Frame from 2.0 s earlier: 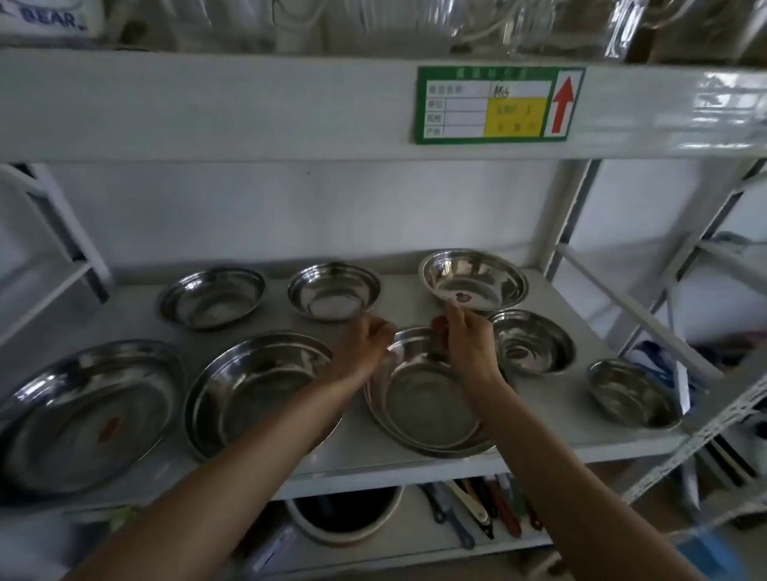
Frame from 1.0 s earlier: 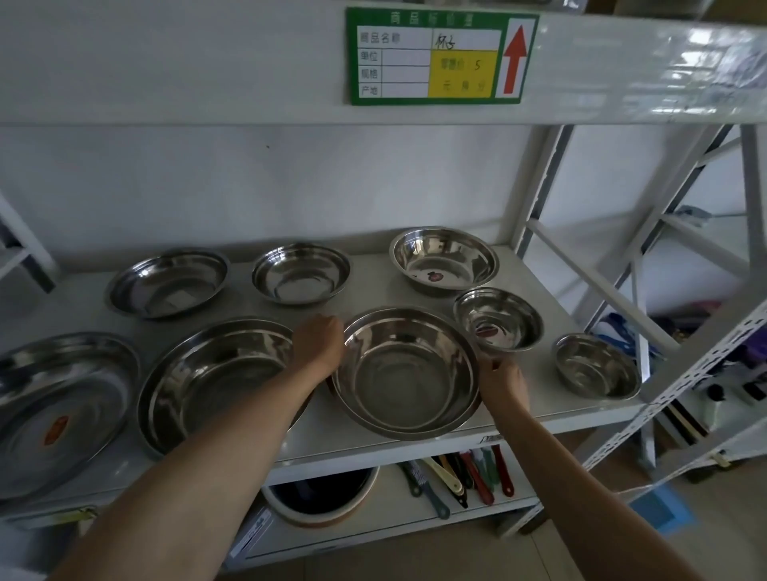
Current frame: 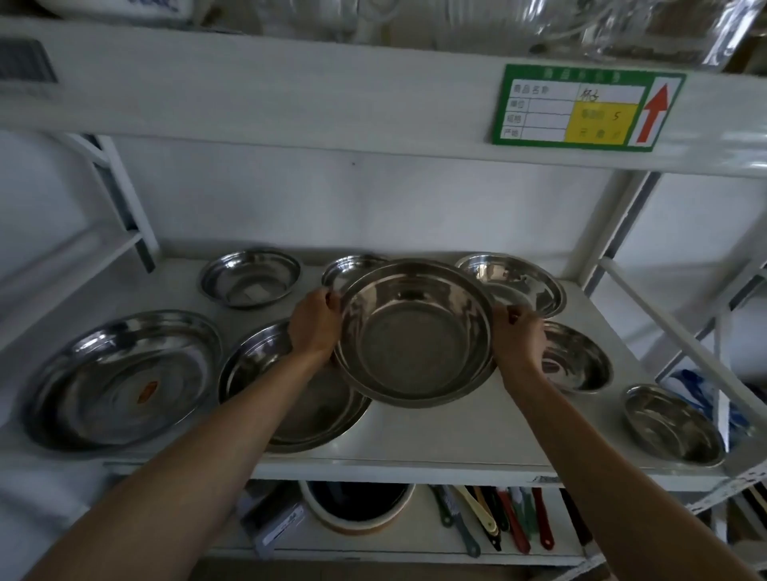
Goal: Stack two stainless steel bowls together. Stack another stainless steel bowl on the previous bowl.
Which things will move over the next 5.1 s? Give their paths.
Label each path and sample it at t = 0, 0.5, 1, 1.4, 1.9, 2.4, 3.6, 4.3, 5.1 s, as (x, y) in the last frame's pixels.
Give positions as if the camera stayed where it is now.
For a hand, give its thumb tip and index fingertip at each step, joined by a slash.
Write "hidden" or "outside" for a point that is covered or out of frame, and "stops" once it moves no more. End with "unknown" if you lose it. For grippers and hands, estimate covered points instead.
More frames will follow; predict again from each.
large plain steel bowl: (415, 333) (309, 342) (294, 374) (297, 379) (299, 383) (305, 374) stops
steel bowl with red and black emblem sticker: (515, 284) (515, 284) (515, 284) (515, 284) (515, 284) (515, 284) (515, 284) (508, 288) (502, 267)
left hand: (332, 290)/(335, 303) (216, 312)/(221, 331) (214, 351)/(211, 366) (218, 360)/(212, 375) (221, 363)/(210, 378) (285, 326)/(270, 330) (477, 292)/(470, 312) (473, 297)/(476, 297) (459, 279)/(457, 278)
right hand: (495, 304)/(487, 317) (387, 301)/(384, 312) (364, 325)/(370, 334) (364, 336)/(367, 341) (361, 341)/(366, 350) (399, 325)/(402, 340) (572, 288)/(573, 311) (551, 289)/(545, 304) (552, 270)/(544, 286)

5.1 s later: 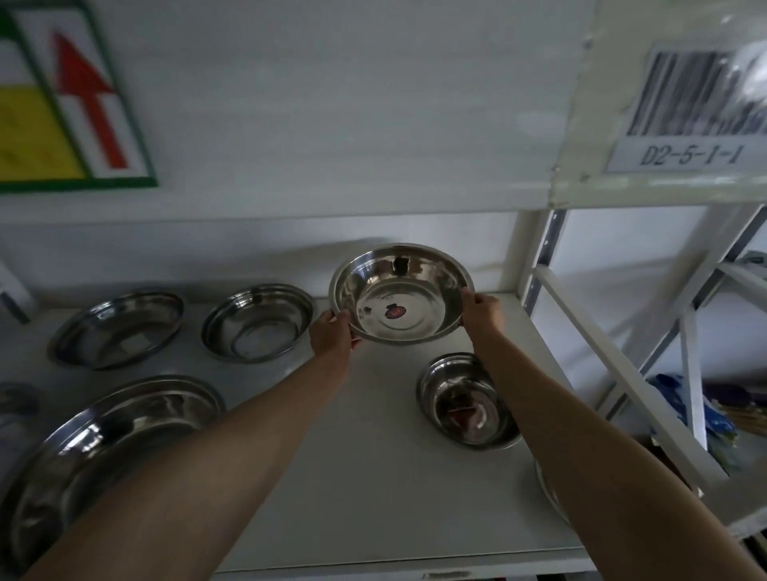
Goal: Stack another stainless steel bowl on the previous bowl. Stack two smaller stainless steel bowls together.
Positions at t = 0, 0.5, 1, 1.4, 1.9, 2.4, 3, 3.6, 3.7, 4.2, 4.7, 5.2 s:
steel bowl with red and black emblem sticker: (401, 294) (348, 292) (238, 341) (162, 420) (174, 450) (197, 448) (222, 452) stops
left hand: (350, 314)/(351, 311) (266, 310)/(278, 310) (92, 373)/(113, 372) outside outside outside outside (31, 351)/(43, 352) (29, 345)/(49, 347) (26, 327)/(17, 338) (69, 332)/(46, 344) (74, 339)/(63, 348)
right hand: (463, 291)/(455, 311) (421, 278)/(414, 313) (301, 321)/(305, 361) (216, 385)/(223, 427) (211, 421)/(217, 443) (216, 425)/(228, 435) (207, 405)/(237, 403) (142, 322)/(150, 347) (146, 322)/(153, 341) (157, 327)/(159, 345) (165, 331)/(171, 347) (171, 333)/(187, 339)

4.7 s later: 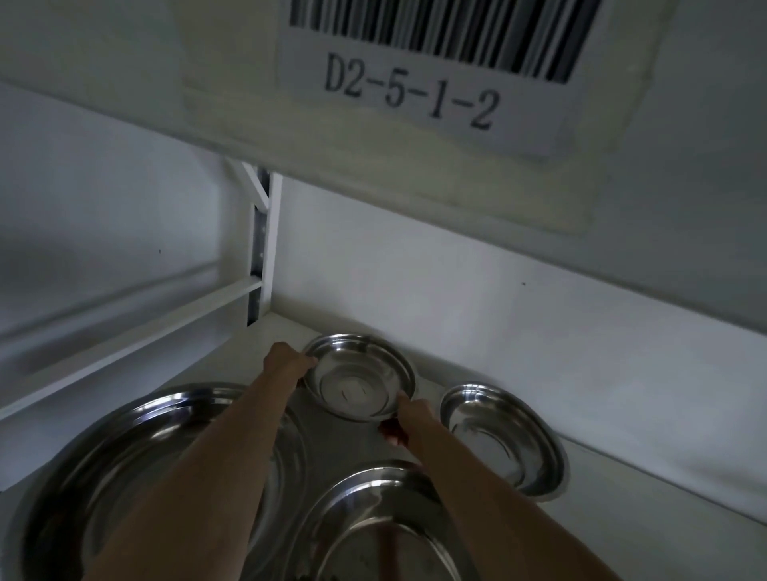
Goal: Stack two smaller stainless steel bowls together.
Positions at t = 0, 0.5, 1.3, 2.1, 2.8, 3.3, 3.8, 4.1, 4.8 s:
smaller steel bowl with white label: (358, 376) (360, 376) (419, 347) (525, 422) (510, 435) (506, 439) (532, 443) (574, 452) outside
left hand: (320, 359)/(288, 357) (320, 366)/(300, 368) (372, 332)/(365, 342) (472, 404)/(457, 414) (461, 422)/(443, 405) (450, 421)/(434, 427) (465, 417)/(459, 434) (492, 421)/(493, 436) outside
right hand: (398, 397)/(392, 415) (396, 399)/(399, 409) (459, 379)/(450, 391) (573, 452)/(567, 469) (555, 473)/(565, 469) (552, 461)/(543, 486) (578, 467)/(559, 490) (629, 483)/(606, 503) outside

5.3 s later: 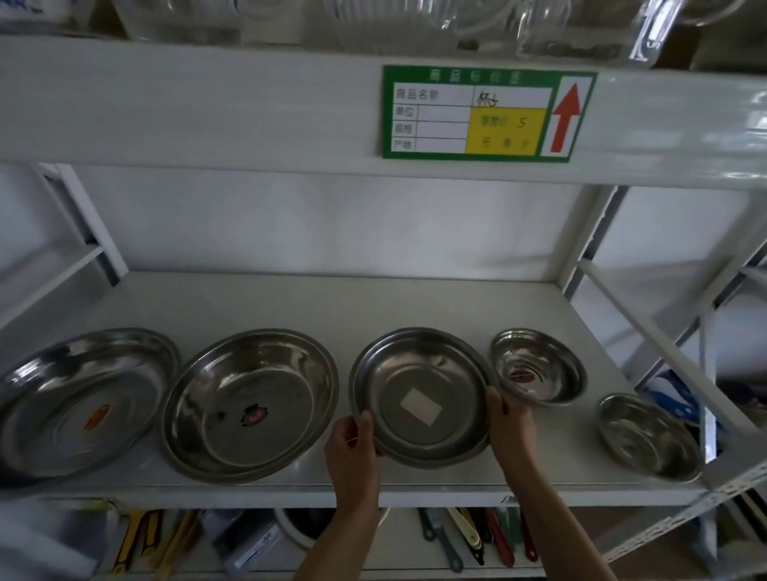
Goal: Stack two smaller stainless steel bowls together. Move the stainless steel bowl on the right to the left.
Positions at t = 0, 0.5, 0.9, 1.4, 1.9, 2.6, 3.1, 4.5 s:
smaller steel bowl with white label: (423, 397) (417, 407) (409, 408) stops
small steel bowl with red oval sticker: (538, 367) (538, 367) (538, 367) (538, 367) (538, 367) (533, 379) (545, 414) (520, 401)
left hand: (369, 411)/(376, 424) (365, 420)/(376, 428) (366, 436)/(378, 449) (381, 428)/(381, 439) (487, 383)/(500, 387) (488, 378)/(490, 384) (470, 376)/(481, 385) (431, 364)/(448, 370)
right hand: (491, 390)/(482, 415) (481, 401)/(472, 430) (504, 403)/(487, 422) (568, 413)/(552, 426) (565, 396)/(551, 413) (551, 412)/(546, 416) (571, 455)/(569, 451) (563, 360)/(564, 368)

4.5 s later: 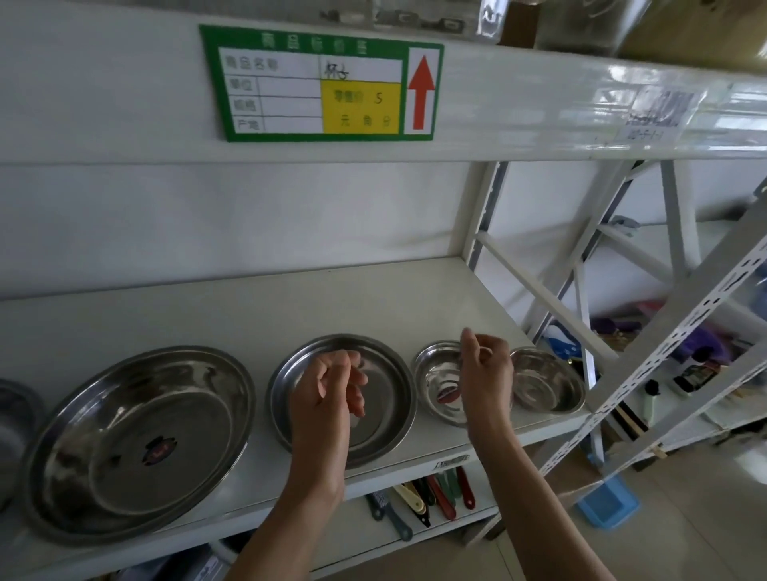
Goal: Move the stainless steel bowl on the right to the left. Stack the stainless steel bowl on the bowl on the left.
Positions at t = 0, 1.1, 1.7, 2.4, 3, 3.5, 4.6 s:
steel bowl with red and black emblem sticker: (141, 443) (141, 443) (148, 441) (6, 400) outside outside outside
wide shallow steel bowl with orange sticker: (17, 437) (17, 437) (17, 437) (17, 437) (17, 437) (17, 437) outside
left hand: (345, 356)/(363, 360) outside/(12, 496) (50, 526)/(59, 527) outside outside outside outside
right hand: (469, 328)/(470, 335) (182, 335)/(195, 335) (193, 346)/(206, 365) (90, 291)/(107, 305) outside (2, 379)/(17, 387) (3, 384)/(12, 407)

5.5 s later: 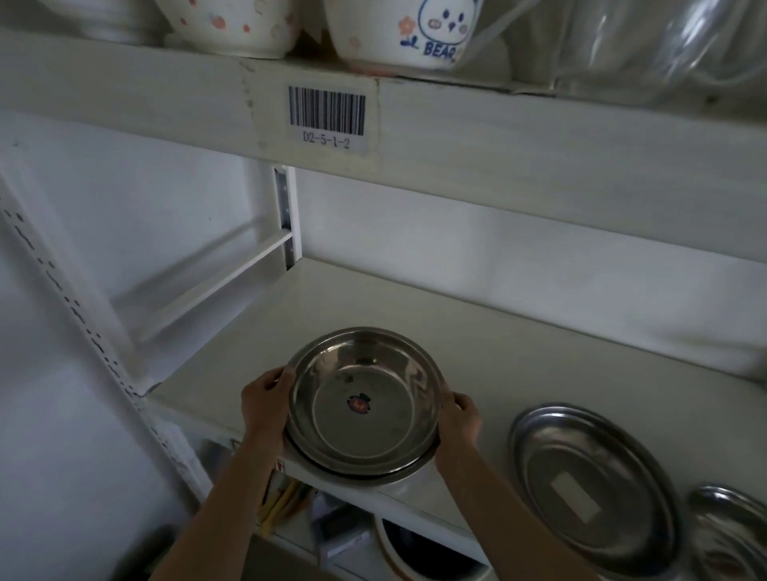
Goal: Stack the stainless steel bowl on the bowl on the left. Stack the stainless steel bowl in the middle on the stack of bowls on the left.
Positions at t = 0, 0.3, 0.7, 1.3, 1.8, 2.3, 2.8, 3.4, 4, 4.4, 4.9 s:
steel bowl with red and black emblem sticker: (364, 401) (388, 418) (393, 419) (410, 432) stops
smaller steel bowl with white label: (594, 489) (594, 489) (594, 489) (594, 489) (593, 487) (590, 485) (592, 431) (422, 354) (389, 396) (389, 399) (388, 413)
wide shallow steel bowl with orange sticker: (362, 478) (380, 501) stops
left hand: (293, 373)/(299, 374) (319, 375)/(323, 374) (320, 366)/(310, 358) (527, 464)/(525, 452) (534, 489)/(501, 463) (535, 481)/(519, 484) (526, 434)/(517, 432) (374, 367)/(358, 368) (339, 409)/(316, 402) (340, 415)/(318, 406) (335, 428)/(317, 414)
right hand: (441, 386)/(435, 397) (465, 411)/(458, 417) (471, 426)/(459, 446) (552, 530)/(528, 550) (682, 530)/(642, 557) (670, 527)/(647, 538) (680, 470)/(653, 497) (491, 368)/(481, 386) (456, 411)/(456, 406) (458, 412)/(458, 400) (458, 423)/(458, 396)

